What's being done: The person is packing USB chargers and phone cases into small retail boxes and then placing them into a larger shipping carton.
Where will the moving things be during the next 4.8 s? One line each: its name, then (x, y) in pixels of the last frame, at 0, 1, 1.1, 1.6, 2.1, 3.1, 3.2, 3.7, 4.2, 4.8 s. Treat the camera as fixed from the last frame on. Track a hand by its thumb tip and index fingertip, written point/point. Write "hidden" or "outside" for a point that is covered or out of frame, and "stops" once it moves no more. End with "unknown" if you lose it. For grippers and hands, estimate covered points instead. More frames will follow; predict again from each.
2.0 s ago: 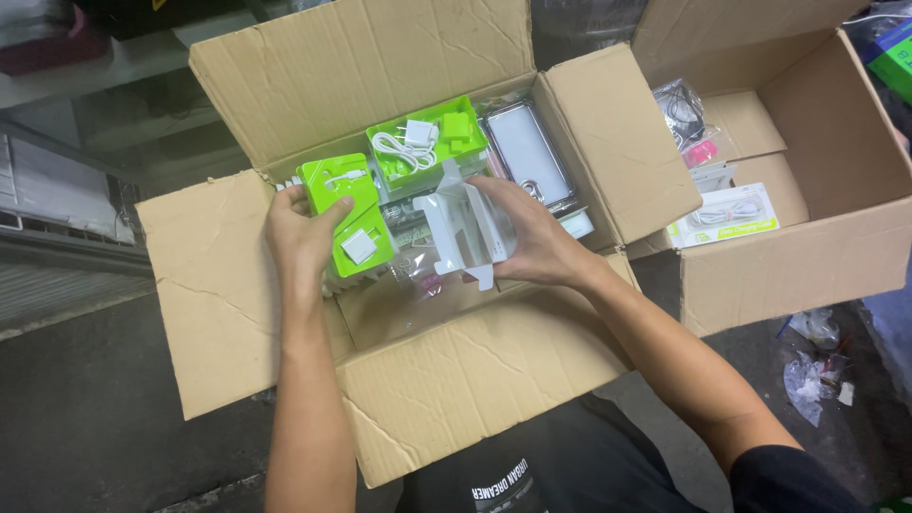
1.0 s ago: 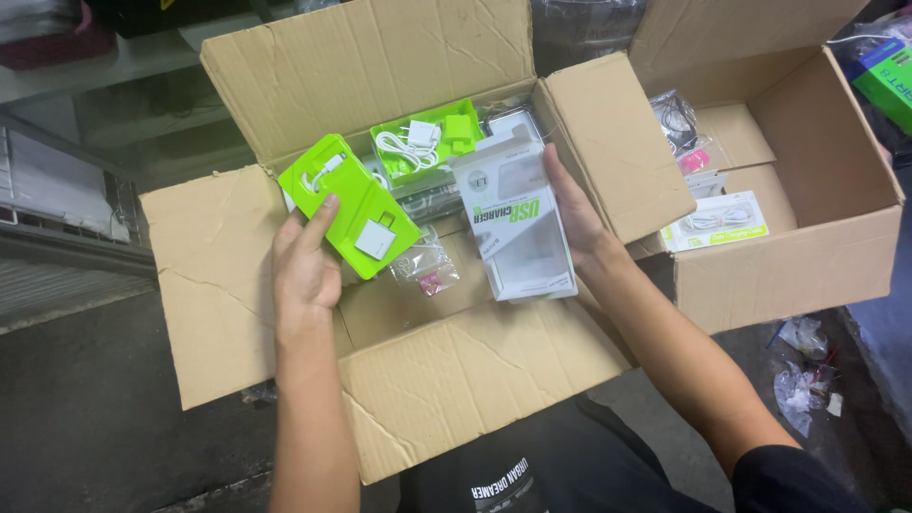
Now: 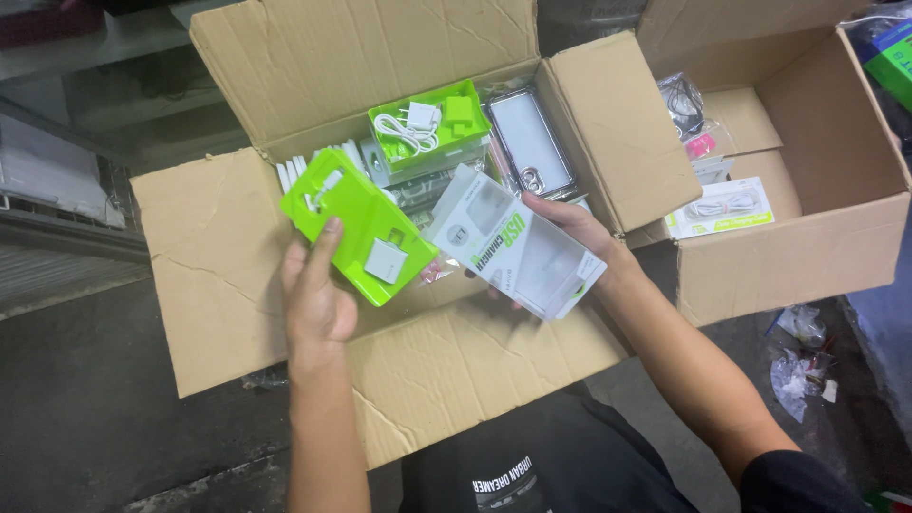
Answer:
green tray with fitted charger and cable: (359, 225) (339, 216) (350, 231) (391, 274) (396, 278) (427, 298) (424, 295) (368, 232) (392, 204) (400, 212)
white USB charger retail box: (516, 244) (521, 248) (532, 247) (541, 245) (536, 253) (527, 285) (524, 283) (539, 258) (542, 248) (520, 253)
left hand: (334, 226)/(328, 198) (312, 213)/(310, 179) (332, 221)/(325, 175) (385, 270)/(393, 222) (400, 276)/(409, 224) (390, 307)/(431, 223) (393, 294)/(428, 219) (316, 240)/(343, 188) (357, 224)/(366, 182) (397, 245)/(374, 195)
right hand: (528, 195)/(474, 219) (544, 207)/(513, 223) (546, 197)/(513, 223) (538, 189)/(512, 222) (532, 196)/(514, 217) (516, 233)/(490, 252) (517, 229)/(501, 244) (551, 209)/(530, 224) (590, 213)/(527, 205) (551, 210)/(508, 218)

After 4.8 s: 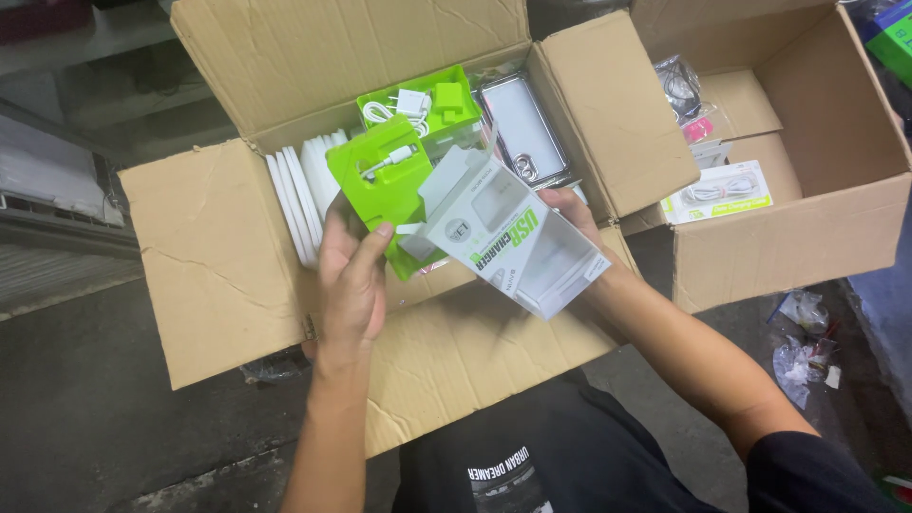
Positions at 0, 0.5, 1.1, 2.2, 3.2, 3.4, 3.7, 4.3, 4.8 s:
green tray with fitted charger and cable: (390, 195) (406, 217) (319, 177) (427, 219) (445, 226) (449, 226) (469, 235) (501, 248) (509, 255)
white USB charger retail box: (514, 237) (527, 235) (526, 249) (515, 256) (515, 256) (515, 255) (515, 255) (510, 253) (504, 252)
left hand: (388, 229)/(363, 178) (398, 239)/(384, 193) (305, 214)/(274, 163) (422, 260)/(409, 208) (405, 248)/(414, 211) (363, 223)/(403, 208) (391, 223)/(406, 215) (428, 240)/(425, 220) (400, 228)/(422, 214)
right hand: (546, 192)/(502, 202) (552, 191)/(521, 208) (547, 204)/(518, 221) (537, 211)/(508, 229) (538, 213)/(518, 228) (539, 214)/(515, 230) (541, 213)/(519, 227) (533, 211)/(513, 227) (531, 207)/(497, 224)

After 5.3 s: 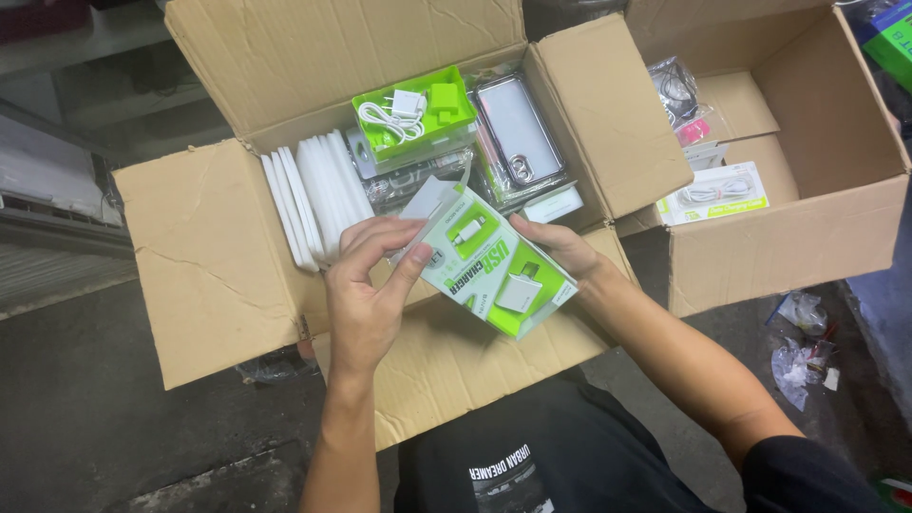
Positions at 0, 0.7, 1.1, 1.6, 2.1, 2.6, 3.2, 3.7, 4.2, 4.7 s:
green tray with fitted charger and cable: (494, 266) (439, 238) (444, 233) (458, 230) (463, 232) (463, 259) (452, 271) (459, 280) hidden hidden
white USB charger retail box: (490, 261) (439, 243) (448, 241) (461, 240) (466, 245) (464, 258) (452, 275) (456, 275) (444, 277) (443, 268)
left hand: (428, 250)/(424, 232) (408, 237)/(391, 221) (436, 262)/(354, 216) (425, 272)/(381, 239) (415, 264)/(415, 231) (445, 288)/(425, 256) (423, 298)/(407, 253) (450, 285)/(434, 274) (419, 280)/(402, 257) (409, 258)/(417, 246)
right hand: (519, 217)/(482, 234) (482, 256)/(465, 199) (480, 257)/(509, 160) (489, 260)/(513, 193) (489, 256)/(493, 205) (486, 278)/(474, 227) (473, 273)/(469, 226) (472, 283)/(473, 254) (465, 273)/(476, 243) (459, 256)/(448, 246)

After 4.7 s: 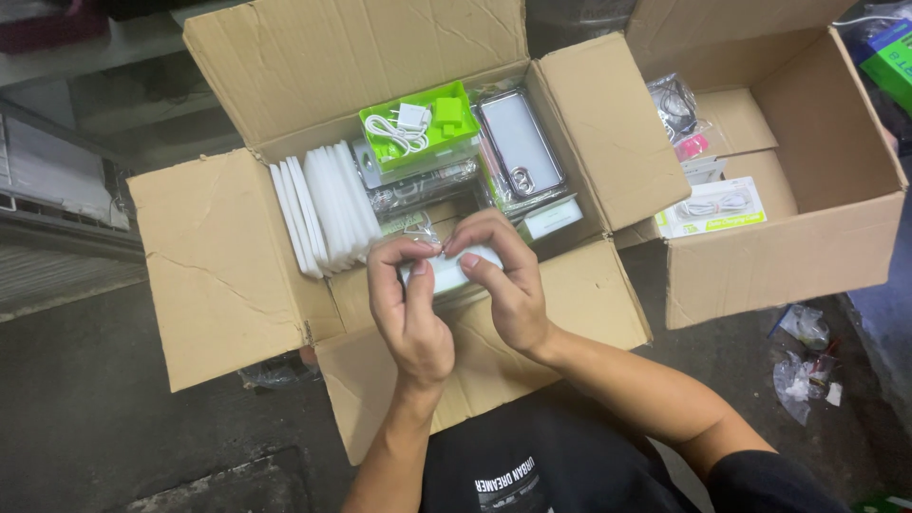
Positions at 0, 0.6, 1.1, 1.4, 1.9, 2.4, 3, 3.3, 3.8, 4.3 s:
green tray with fitted charger and cable: hidden (464, 228) (464, 200) (459, 187) hidden hidden hidden hidden hidden hidden
white USB charger retail box: (453, 274) (475, 208) (481, 182) (487, 162) (590, 205) (604, 210) (585, 219) (586, 215) (560, 232) (560, 232)
left hand: (419, 264)/(427, 253) (464, 279)/(421, 210) (455, 241)/(420, 204) (430, 222)/(383, 174) (550, 257)/(550, 201) (580, 250)/(576, 209) (547, 239)/(540, 223) (546, 235)/(524, 216) (417, 216)/(407, 212) (404, 231)/(401, 223)
right hand: (468, 262)/(458, 253) (523, 154)/(506, 145) (526, 151)/(488, 141) (539, 182)/(530, 166) (569, 212)/(542, 194) (570, 204)/(552, 194) (571, 220)/(549, 196) (565, 216)/(547, 198) (488, 167)/(464, 157) (440, 168)/(422, 163)

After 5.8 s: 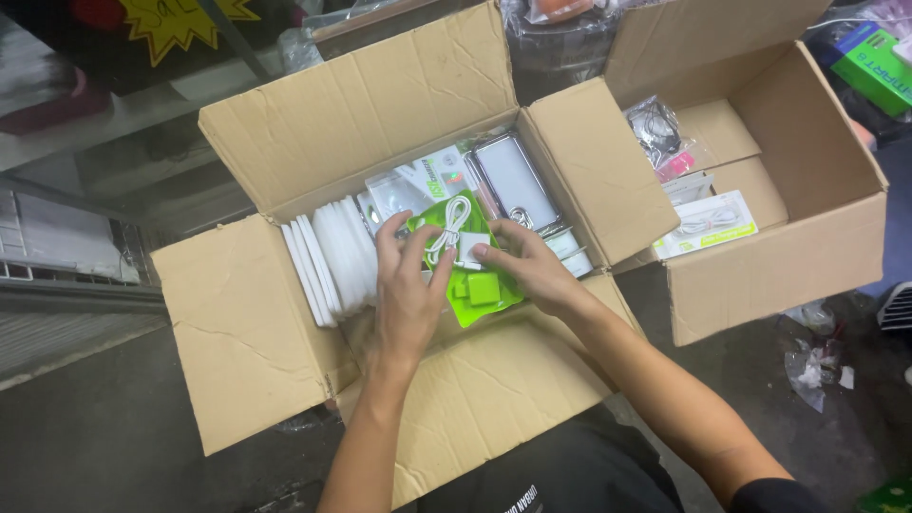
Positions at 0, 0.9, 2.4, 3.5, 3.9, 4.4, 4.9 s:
green plastic insert tray: (466, 261) (462, 260) (482, 237) (509, 248) stops
coiled white USB cable: (449, 228) (346, 250) (374, 246) (374, 246) (374, 246) (366, 241) (359, 231)
white plug adapter: (473, 249) (471, 253) (465, 228) (410, 180) stops
left hand: (452, 253)/(438, 230) (354, 261)/(337, 256) (477, 250)/(449, 225) (388, 214)/(386, 199) (370, 279)/(365, 254) (379, 277)/(370, 248) (355, 258)/(341, 233)
right hand: (476, 249)/(470, 239) (476, 255)/(471, 242) (501, 236)/(497, 218) (529, 239)/(515, 224) (524, 249)/(511, 229) (523, 252)/(511, 232) (527, 249)/(517, 228)

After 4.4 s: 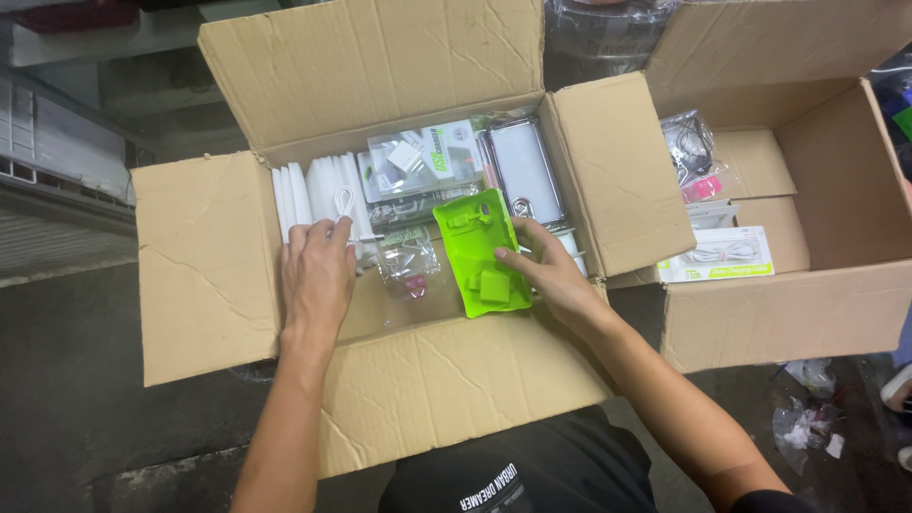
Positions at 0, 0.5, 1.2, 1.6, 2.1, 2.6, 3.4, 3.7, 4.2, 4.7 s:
green plastic insert tray: (482, 252) (486, 248) (489, 234) (499, 222) (494, 222) (498, 220) (496, 236) (493, 244) (492, 252) (496, 260)
coiled white USB cable: (342, 211) (329, 196) (444, 224) (460, 237) (470, 241) (475, 239) (478, 243) (468, 236) (488, 238) (489, 244)
left hand: (352, 250)/(348, 219) (323, 224)/(313, 196) (439, 269)/(431, 259) (449, 277)/(441, 273) (455, 268)/(453, 269) (458, 265)/(453, 236) (474, 255)/(468, 226) (471, 242)/(460, 225) (482, 259)/(480, 224) (492, 274)/(505, 233)
right hand: (499, 251)/(493, 228) (504, 248)/(500, 225) (504, 260)/(519, 213) (491, 267)/(520, 222) (487, 272)/(506, 227) (494, 266)/(521, 212) (512, 257)/(522, 208) (506, 267)/(519, 213) (505, 275)/(516, 220) (515, 278)/(522, 224)

